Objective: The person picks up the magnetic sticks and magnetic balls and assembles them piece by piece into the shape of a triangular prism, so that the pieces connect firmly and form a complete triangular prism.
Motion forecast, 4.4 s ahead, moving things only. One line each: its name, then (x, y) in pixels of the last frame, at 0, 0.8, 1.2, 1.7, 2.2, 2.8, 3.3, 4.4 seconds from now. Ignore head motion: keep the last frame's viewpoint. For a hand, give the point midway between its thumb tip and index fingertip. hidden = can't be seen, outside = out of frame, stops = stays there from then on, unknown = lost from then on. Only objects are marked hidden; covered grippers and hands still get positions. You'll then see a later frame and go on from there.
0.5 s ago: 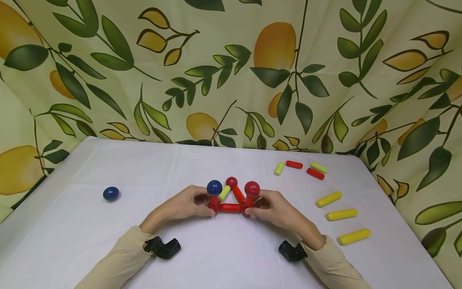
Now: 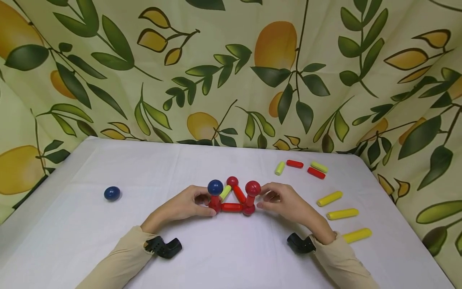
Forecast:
long yellow magnetic stick: (330, 198) (330, 198) (330, 198) (330, 198) (326, 197) (309, 189) (300, 188) (277, 196)
right hand: (261, 202) (290, 196) (303, 199) (320, 202) (324, 202) (308, 192) (303, 185) (279, 201)

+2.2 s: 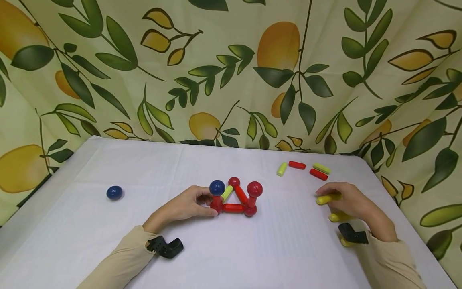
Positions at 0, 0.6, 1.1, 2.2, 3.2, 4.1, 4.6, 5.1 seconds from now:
long yellow magnetic stick: (328, 198) (312, 191) (302, 189) (279, 197) (266, 206) (235, 181) (232, 180) (234, 185)
right hand: (326, 203) (310, 194) (305, 186) (281, 202) (265, 211) (233, 187) (231, 185) (233, 190)

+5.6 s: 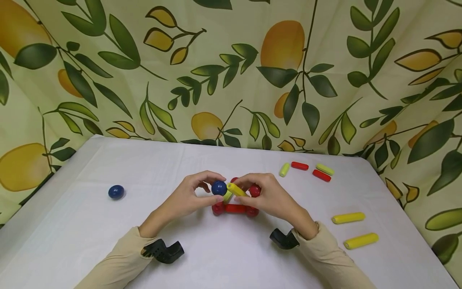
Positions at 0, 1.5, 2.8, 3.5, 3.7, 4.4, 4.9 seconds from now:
long yellow magnetic stick: (238, 191) (236, 198) (238, 201) stops
left hand: (226, 191) (226, 191) (228, 206) (224, 210) stops
right hand: (236, 194) (241, 192) (247, 210) (254, 210) (268, 207) (281, 185) (280, 179)

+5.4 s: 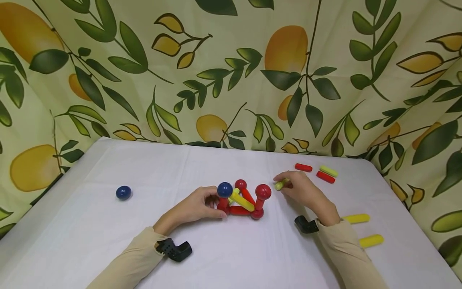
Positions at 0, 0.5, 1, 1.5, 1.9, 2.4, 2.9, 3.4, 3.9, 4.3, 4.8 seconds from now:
short light green magnetic stick: (282, 184) (283, 187) (276, 180) (270, 176) (268, 174) (264, 174) (250, 180) (243, 185) (244, 188) stops
right hand: (280, 187) (279, 191) (274, 183) (270, 180) (269, 177) (262, 178) (250, 185) (242, 191) (243, 192) (243, 195) (257, 199)

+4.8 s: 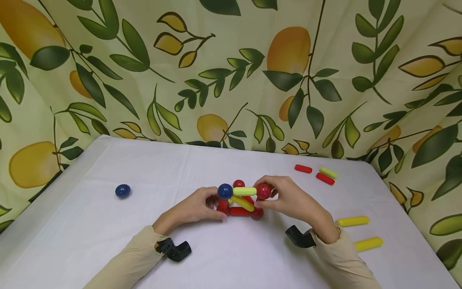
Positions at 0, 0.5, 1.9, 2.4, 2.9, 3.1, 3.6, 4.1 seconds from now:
blue magnetic ball: (225, 192) (227, 195) (251, 209) (256, 204) (259, 204) (259, 204) (263, 197) (265, 193)
long yellow magnetic stick: (243, 203) (245, 203) hidden (247, 195) (248, 195) (248, 194) (248, 192) (248, 189)
short light green magnetic stick: (245, 191) (246, 191) (251, 191) (251, 186) (252, 186) (251, 186) (251, 182) (251, 179)
short red magnetic stick: (326, 179) (326, 179) (326, 179) (326, 179) (325, 179) (324, 179) (313, 182) (301, 173)
right hand: (257, 200) (258, 207) (284, 178) (311, 175) (318, 179) (319, 182) (311, 184) (301, 174)

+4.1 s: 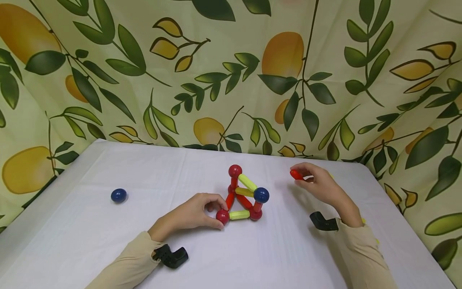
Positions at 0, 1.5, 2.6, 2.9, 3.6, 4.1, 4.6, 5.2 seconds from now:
short red magnetic stick: (297, 175) (275, 176) (227, 208) stops
left hand: (228, 222) (227, 221) (227, 221) (226, 221) (225, 219) (224, 219) (209, 199) (196, 185)
right hand: (297, 176) (275, 180) (226, 211) (224, 211) stops

